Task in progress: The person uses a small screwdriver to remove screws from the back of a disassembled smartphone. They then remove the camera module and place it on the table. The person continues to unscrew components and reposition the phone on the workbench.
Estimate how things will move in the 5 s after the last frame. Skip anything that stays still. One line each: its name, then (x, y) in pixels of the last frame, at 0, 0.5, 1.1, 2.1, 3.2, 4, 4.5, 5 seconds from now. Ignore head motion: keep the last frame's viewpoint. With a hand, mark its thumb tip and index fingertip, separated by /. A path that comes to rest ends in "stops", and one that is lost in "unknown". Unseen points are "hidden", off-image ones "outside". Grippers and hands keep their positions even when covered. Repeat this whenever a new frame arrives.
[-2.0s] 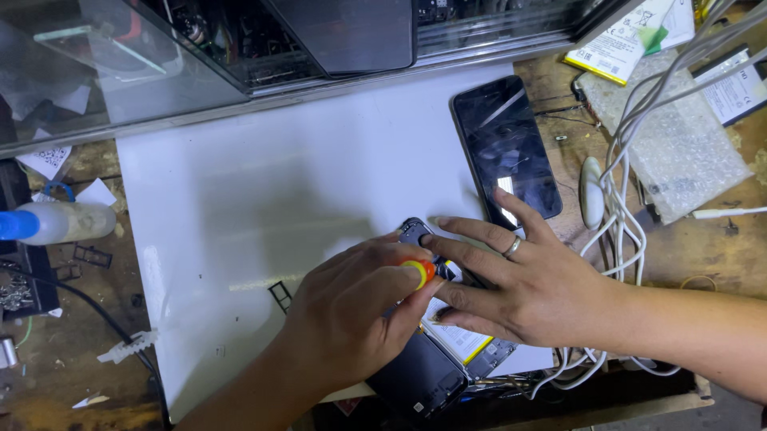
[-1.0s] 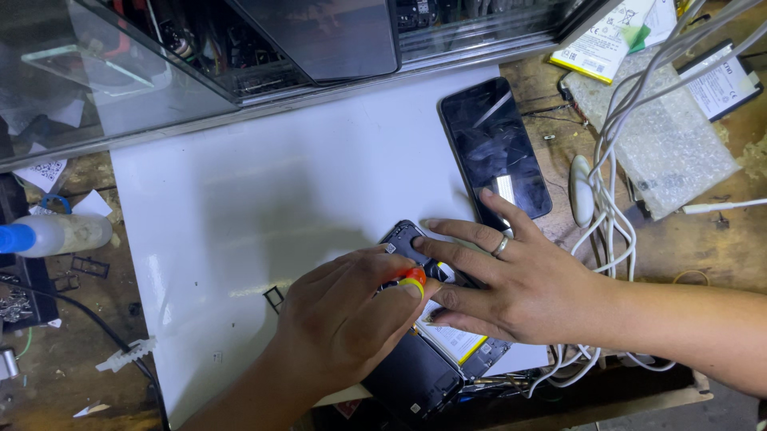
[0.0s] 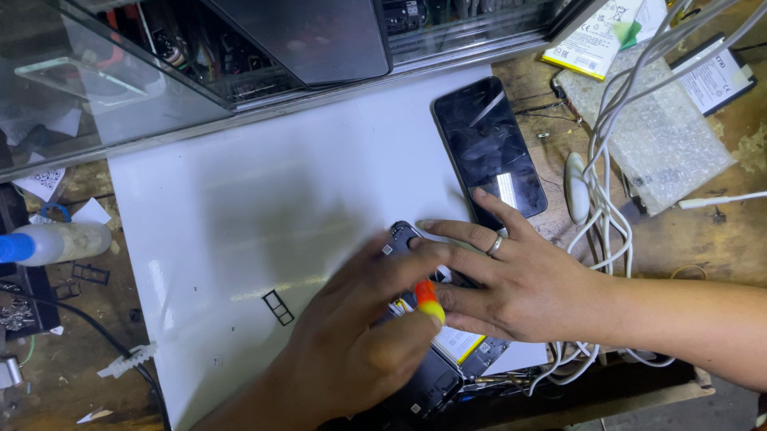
small orange screwdriver with yellow cap: (427, 296) (422, 307) (420, 299) (382, 291) (400, 320) (408, 322) (402, 310) (364, 253)
left hand: (431, 322)/(420, 320) (429, 330)/(419, 318) (425, 323)/(412, 310) (404, 293)/(359, 283) (403, 359)/(396, 342) (413, 353)/(397, 335) (412, 345)/(391, 330) (387, 262)/(341, 258)
right hand: (443, 323)/(433, 293) (447, 323)/(431, 292) (438, 325)/(426, 292) (438, 327)/(411, 286) (440, 326)/(415, 287) (441, 326)/(418, 289) (437, 327)/(415, 287) (437, 327)/(407, 285)

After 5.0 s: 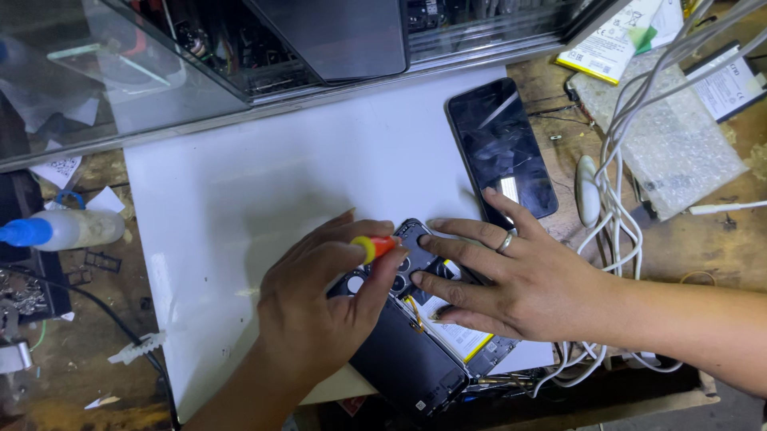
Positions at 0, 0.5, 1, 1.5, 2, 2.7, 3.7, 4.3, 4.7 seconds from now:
small orange screwdriver with yellow cap: (379, 247) (387, 243) hidden hidden hidden (426, 235) (423, 245) (410, 228) (402, 220)
left hand: (400, 256)/(357, 250) (408, 256)/(372, 247) (438, 242)/(422, 231) (432, 255)/(413, 243) (401, 237)/(401, 204) (426, 253)/(416, 236) (423, 264)/(410, 244) (417, 248)/(394, 222) (417, 233)/(378, 210)

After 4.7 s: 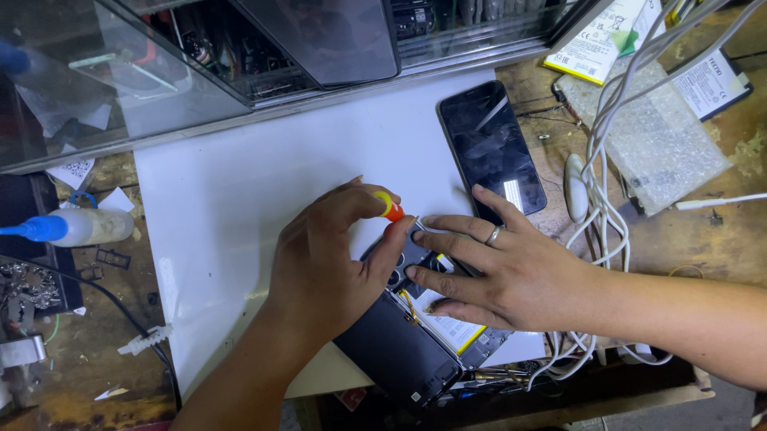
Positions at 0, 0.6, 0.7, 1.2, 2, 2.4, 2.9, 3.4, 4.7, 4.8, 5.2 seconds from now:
small orange screwdriver with yellow cap: (392, 211) (393, 212) (396, 217) (408, 242) (417, 233) (406, 228) (421, 242) (338, 245) (129, 299) (130, 296) (131, 291)
left hand: (407, 224)/(368, 201) (412, 223)/(371, 203) (415, 227)/(380, 208) (419, 246)/(400, 237) (420, 245)/(404, 230) (415, 238)/(394, 219) (439, 251)/(408, 234) (356, 253)/(299, 239) (140, 291)/(69, 331) (142, 287)/(67, 326) (144, 285)/(68, 321)
right hand: (439, 316)/(411, 277) (438, 316)/(412, 276) (438, 315)/(414, 277) (440, 316)/(423, 280) (441, 315)/(421, 278) (439, 315)/(417, 277) (441, 318)/(431, 278) (440, 318)/(413, 275) stops

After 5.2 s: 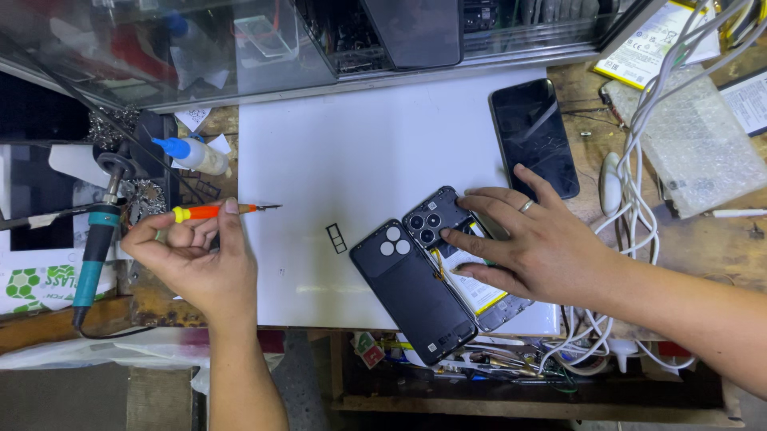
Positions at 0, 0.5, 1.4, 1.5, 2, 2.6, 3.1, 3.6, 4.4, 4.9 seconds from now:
small orange screwdriver with yellow cap: (222, 211) (219, 214) (222, 206) (220, 204) (221, 205) (227, 205) (223, 211) (226, 214) (234, 206) (246, 214)
left hand: (231, 210)/(178, 221) (228, 210)/(176, 225) (232, 201)/(181, 214) (231, 200)/(180, 212) (231, 201)/(179, 213) (237, 201)/(185, 212) (233, 207)/(181, 221) (235, 208)/(183, 222) (243, 200)/(192, 212) (263, 210)/(205, 221)

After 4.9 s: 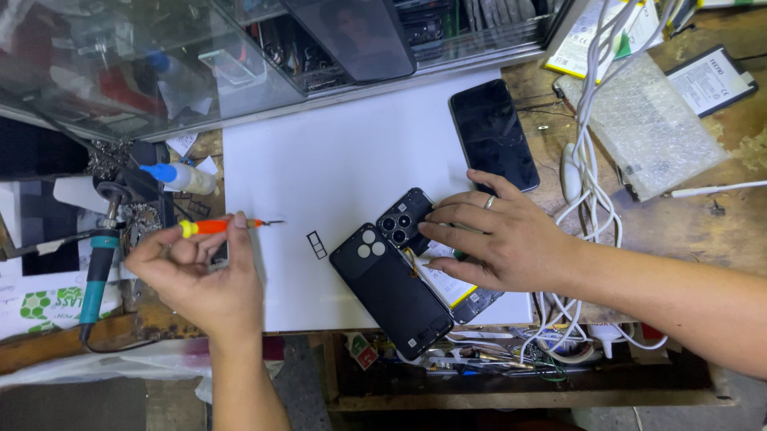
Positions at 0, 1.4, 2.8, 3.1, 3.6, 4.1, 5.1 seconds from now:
small orange screwdriver with yellow cap: (224, 225) (407, 234) (359, 203) (372, 195) (405, 204) (413, 205) (412, 206)
left hand: (240, 220)/(184, 233) (427, 240)/(378, 230) (379, 206)/(334, 200) (393, 201)/(348, 190) (425, 212)/(383, 198) (434, 212)/(395, 196) (432, 212)/(395, 199)
right hand: (435, 267)/(423, 231) (443, 246)/(449, 237) (432, 270)/(427, 227) (431, 269)/(429, 221) (432, 262)/(435, 189) (433, 262)/(436, 192) (432, 265)/(437, 200)

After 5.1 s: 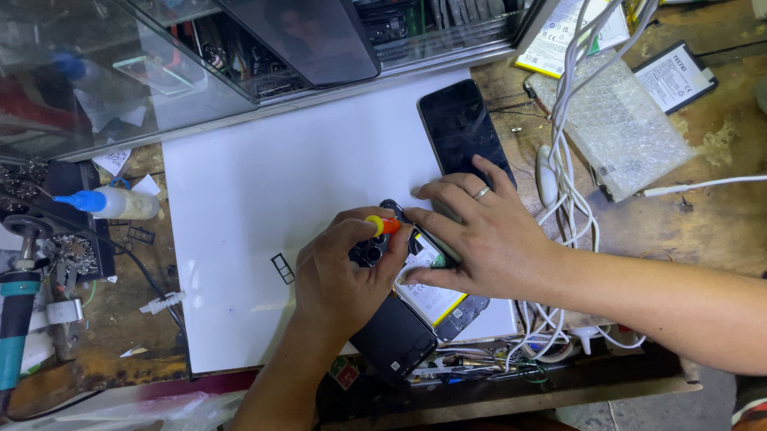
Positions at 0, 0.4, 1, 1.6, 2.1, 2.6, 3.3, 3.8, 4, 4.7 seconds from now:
small orange screwdriver with yellow cap: (387, 226) (392, 231) (403, 235) (405, 240) (424, 226) (401, 231) (411, 229) (148, 256) (159, 253) (342, 266)
left hand: (408, 229)/(368, 222) (415, 229)/(374, 229) (421, 240)/(385, 238) (424, 246)/(395, 237) (427, 242)/(411, 230) (418, 235)/(393, 224) (425, 238)/(402, 225) (179, 243)/(103, 269) (181, 248)/(115, 268) (369, 270)/(294, 266)
right hand: (412, 284)/(413, 213) (415, 282)/(413, 214) (417, 281)/(415, 222) (420, 279)/(415, 220) (418, 276)/(412, 212) (416, 273)/(407, 207) (416, 276)/(415, 211) (408, 278)/(407, 208) (407, 279)/(404, 212) (416, 282)/(407, 248)

